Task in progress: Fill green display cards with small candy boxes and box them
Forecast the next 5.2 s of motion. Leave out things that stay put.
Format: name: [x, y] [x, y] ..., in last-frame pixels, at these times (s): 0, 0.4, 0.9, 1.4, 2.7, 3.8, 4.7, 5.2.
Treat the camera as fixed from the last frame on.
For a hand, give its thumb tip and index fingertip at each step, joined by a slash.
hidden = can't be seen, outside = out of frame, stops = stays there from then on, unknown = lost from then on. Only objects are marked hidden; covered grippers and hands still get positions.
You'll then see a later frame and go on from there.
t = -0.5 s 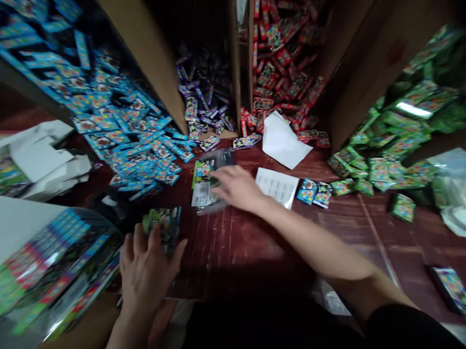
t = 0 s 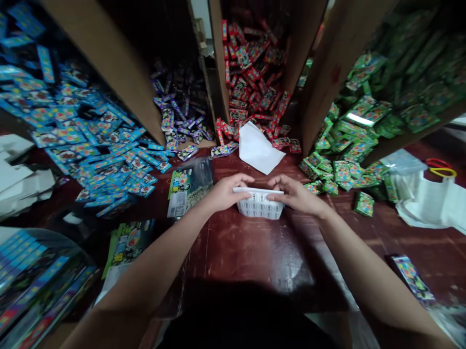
white sticker sheet: [259, 203] [255, 208] [246, 202] [244, 197] [248, 200] [256, 189] stops
green display card in clear sleeve: [188, 188] [188, 188] [188, 188] [188, 188] [188, 188] [190, 191] [230, 232] [226, 238]
left hand: [253, 194]/[254, 181] [245, 196]/[242, 191] [238, 193]/[233, 186] [244, 209]/[250, 199] [244, 186]/[239, 184] [191, 186]/[159, 178] [232, 214]/[235, 203] [224, 220]/[229, 211]
right hand: [267, 197]/[267, 189] [268, 194]/[271, 197] [254, 189]/[258, 194] [258, 209]/[251, 200] [277, 195]/[271, 192] [283, 199]/[282, 190] [240, 207]/[241, 199] [234, 214]/[235, 202]

